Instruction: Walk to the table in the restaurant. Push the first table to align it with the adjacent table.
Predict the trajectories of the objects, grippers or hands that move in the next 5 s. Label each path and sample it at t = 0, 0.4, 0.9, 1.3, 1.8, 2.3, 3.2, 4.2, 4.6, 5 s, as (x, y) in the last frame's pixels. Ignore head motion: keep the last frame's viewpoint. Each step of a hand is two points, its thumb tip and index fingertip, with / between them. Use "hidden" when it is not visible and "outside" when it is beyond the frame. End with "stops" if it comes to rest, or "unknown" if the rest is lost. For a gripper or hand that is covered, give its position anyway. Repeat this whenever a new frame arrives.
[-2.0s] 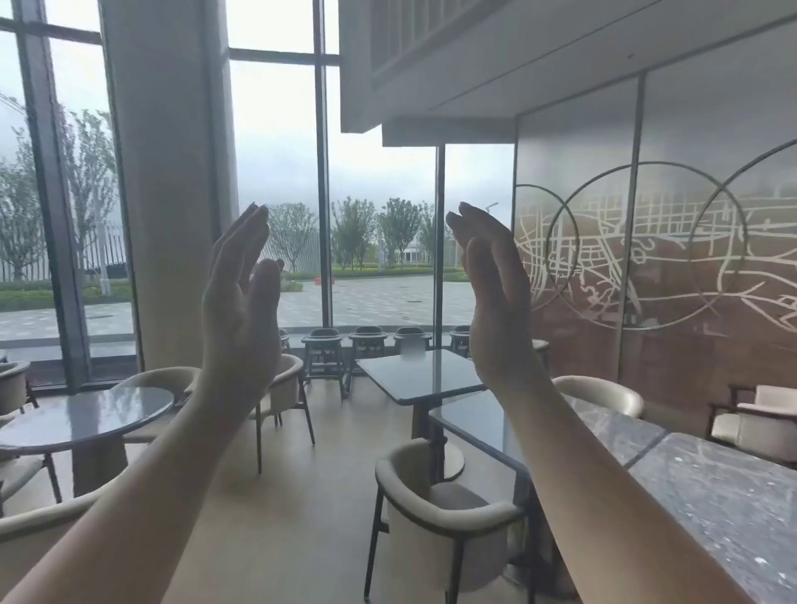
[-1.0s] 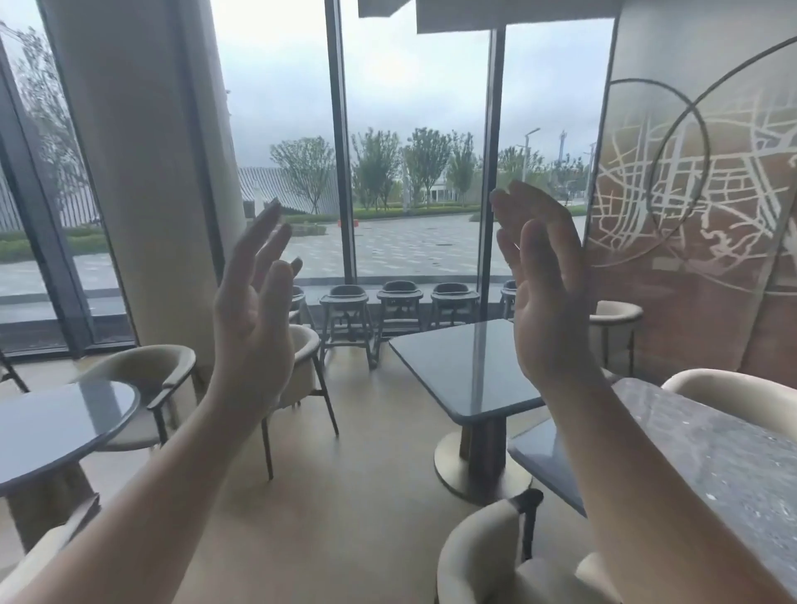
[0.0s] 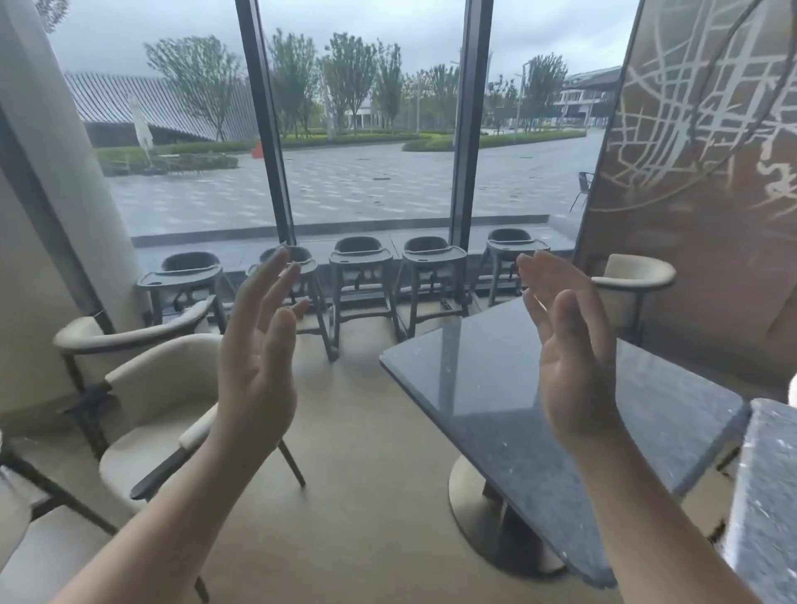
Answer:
left hand: (283, 301)/(286, 254) (323, 212)/(327, 197) (356, 194)/(364, 188) (402, 193)/(415, 191) (440, 200)/(452, 197) (434, 206)/(447, 206) (420, 329)/(434, 327) (414, 338)/(433, 346) stops
right hand: (565, 282)/(536, 249) (454, 204)/(448, 197) (424, 200)/(430, 200) (448, 206)/(456, 206) (454, 212)/(466, 215) (412, 217)/(423, 222) (413, 330)/(423, 349) (412, 339)/(420, 358) stops

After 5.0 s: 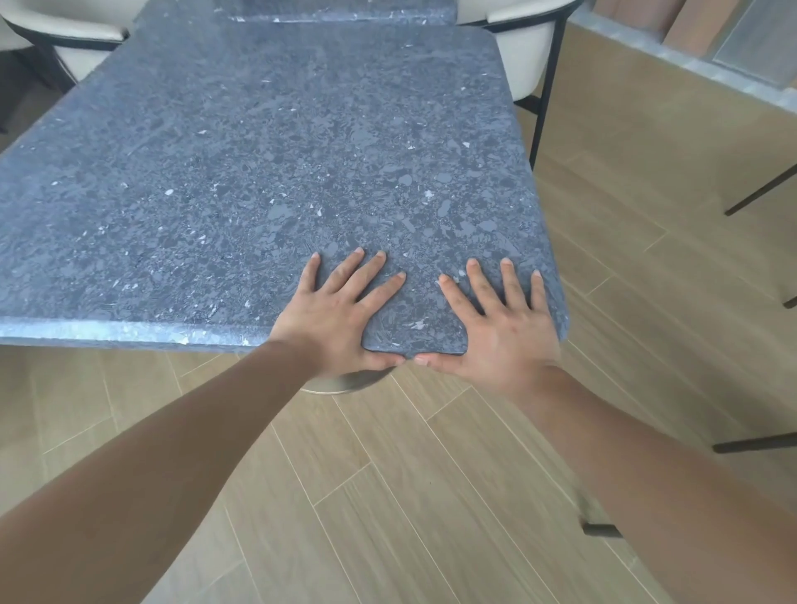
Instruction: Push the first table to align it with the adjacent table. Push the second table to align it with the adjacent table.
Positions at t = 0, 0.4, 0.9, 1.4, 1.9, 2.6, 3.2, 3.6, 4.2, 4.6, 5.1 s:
left hand: (406, 356)/(399, 271) (433, 330)/(423, 251) (459, 297)/(443, 225) (466, 290)/(446, 218) (428, 218)/(392, 178) unknown
right hand: (416, 357)/(445, 286) (440, 327)/(463, 266) (467, 297)/(478, 239) (471, 289)/(483, 235) (524, 196)/(514, 183) unknown

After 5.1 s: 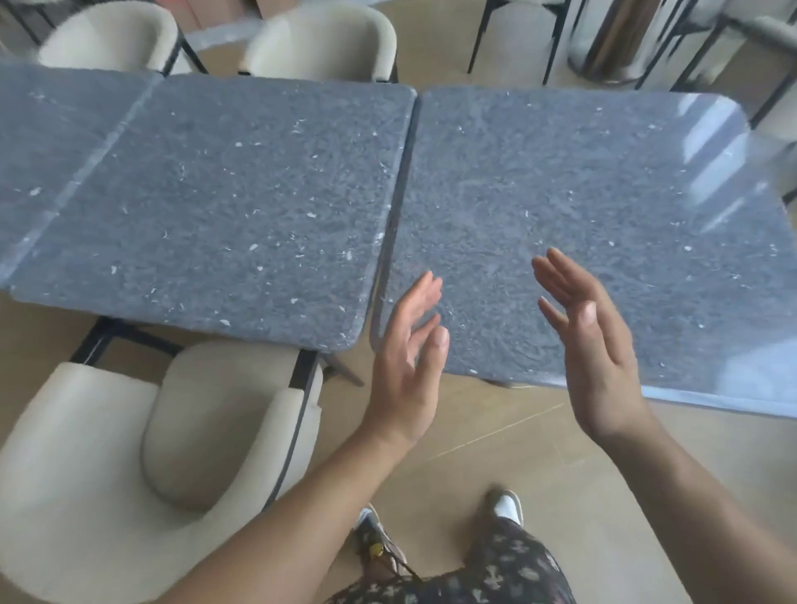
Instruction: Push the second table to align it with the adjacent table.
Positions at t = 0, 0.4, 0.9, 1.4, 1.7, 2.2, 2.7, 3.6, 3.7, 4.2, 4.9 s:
left hand: (444, 316)/(432, 271) (476, 369)/(463, 340) (420, 340)/(413, 350) (419, 345)/(415, 352) (419, 347)/(415, 350) (410, 343)/(406, 349) (409, 342)/(406, 347) (421, 345)/(377, 332) (449, 362)/(419, 331) (460, 373)/(453, 318) (458, 371)/(454, 318)
right hand: (582, 293)/(549, 253) (541, 336)/(526, 323) (511, 352)/(502, 365) (503, 352)/(496, 362) (503, 352)/(496, 362) (495, 348)/(491, 363) (492, 353)/(485, 365) (552, 368)/(600, 356) (530, 377)/(563, 349) (464, 375)/(484, 327) (461, 369)/(483, 324)

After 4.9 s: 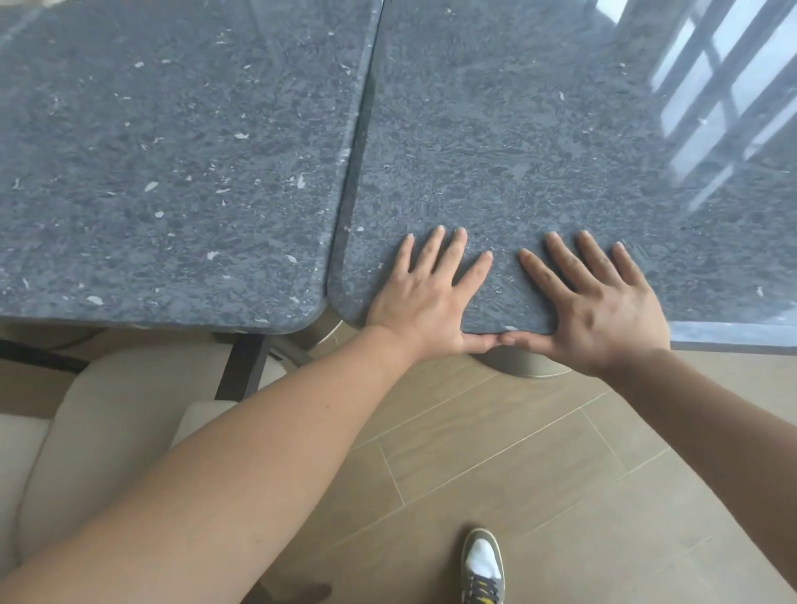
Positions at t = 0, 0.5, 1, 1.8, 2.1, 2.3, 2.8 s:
left hand: (500, 337)/(480, 251) (503, 336)/(481, 250) (503, 337)/(482, 251) (439, 318)/(491, 259) (450, 312)/(487, 265) (455, 319)/(492, 268) (445, 324)/(489, 269)
right hand: (502, 333)/(531, 256) (503, 332)/(530, 255) (502, 336)/(528, 260) (545, 325)/(521, 264) (564, 329)/(524, 265) (569, 330)/(528, 270) (549, 325)/(526, 281)

